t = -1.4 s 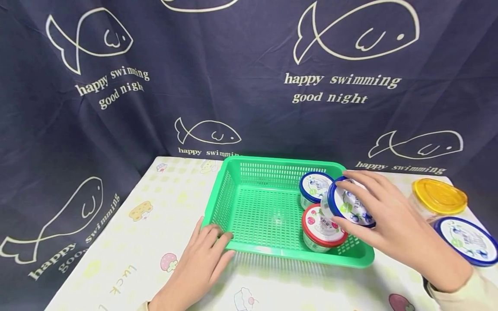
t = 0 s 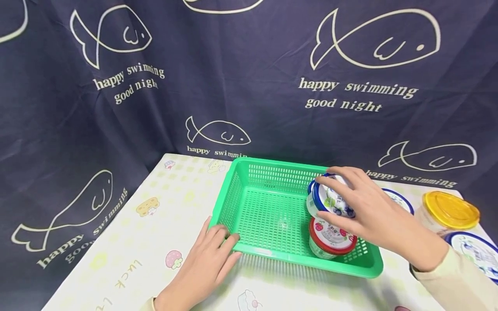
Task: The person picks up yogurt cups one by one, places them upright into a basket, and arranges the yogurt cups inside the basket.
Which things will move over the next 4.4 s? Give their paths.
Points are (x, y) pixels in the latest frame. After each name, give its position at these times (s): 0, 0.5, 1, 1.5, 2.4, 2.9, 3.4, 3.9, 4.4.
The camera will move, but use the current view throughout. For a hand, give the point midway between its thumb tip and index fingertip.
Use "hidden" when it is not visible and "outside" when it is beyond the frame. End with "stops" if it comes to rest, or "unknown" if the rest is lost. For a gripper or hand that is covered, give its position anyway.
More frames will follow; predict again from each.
blue-lidded yogurt cup: (330, 197) (322, 192) (307, 184) (299, 182) (286, 182) (286, 184) (289, 185) stops
right hand: (322, 200) (315, 193) (301, 184) (294, 182) (281, 179) (280, 181) (282, 181) (280, 183) (280, 186)

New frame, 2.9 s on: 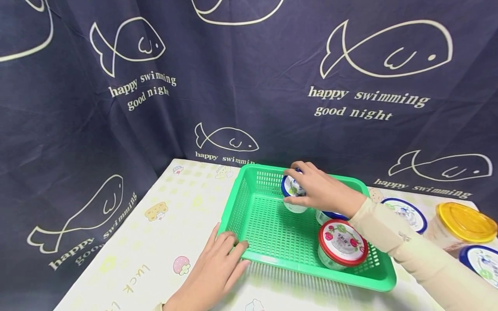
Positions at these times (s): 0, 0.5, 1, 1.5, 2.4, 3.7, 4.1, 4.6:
right hand: (289, 188) (291, 188) (289, 190) (288, 193) (286, 195) (317, 195) (333, 194) (347, 196)

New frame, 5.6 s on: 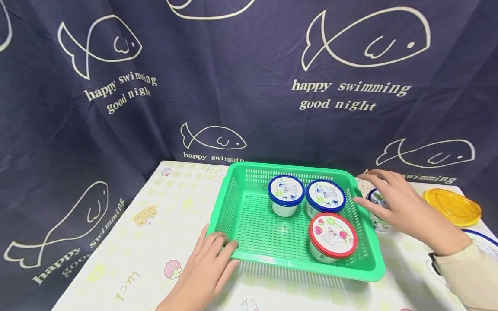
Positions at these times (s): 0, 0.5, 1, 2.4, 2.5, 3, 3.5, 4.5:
blue-lidded yogurt cup: (380, 211) (380, 211) (380, 211) (385, 209) (386, 209) (389, 209) (392, 207) (402, 206)
right hand: (363, 191) (373, 194) (381, 196) (379, 200) (380, 199) (383, 200) (386, 198) (393, 195)

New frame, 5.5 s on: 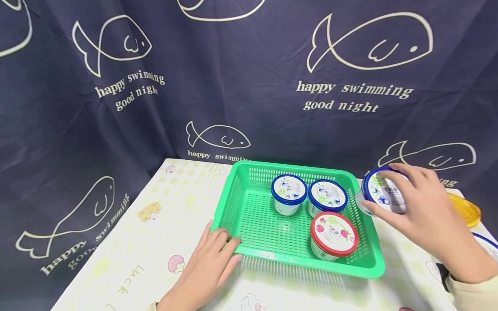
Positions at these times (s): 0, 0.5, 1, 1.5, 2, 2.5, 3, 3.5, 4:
blue-lidded yogurt cup: (382, 193) (365, 194) (344, 198) (318, 206) (302, 213) (294, 219) (289, 224) (287, 228) (286, 231)
right hand: (379, 193) (360, 197) (337, 203) (310, 210) (292, 220) (285, 224) (277, 226) (275, 231) (276, 235)

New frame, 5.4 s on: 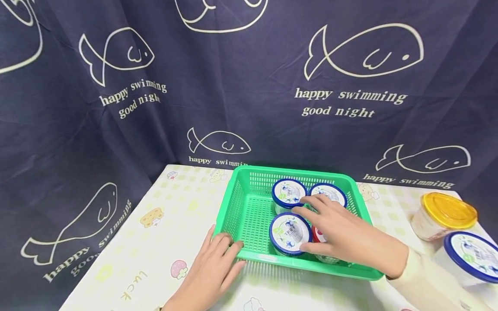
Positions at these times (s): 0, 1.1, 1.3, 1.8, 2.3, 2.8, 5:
right hand: (301, 230) (341, 226) (354, 220) (375, 217) (403, 214) (433, 215) unknown

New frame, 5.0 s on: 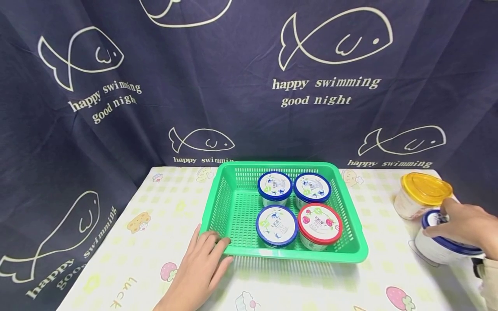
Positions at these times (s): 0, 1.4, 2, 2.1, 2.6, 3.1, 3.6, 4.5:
blue-lidded yogurt cup: hidden (383, 220) (384, 214) (383, 212) (376, 203) (367, 195) (342, 186) (302, 183)

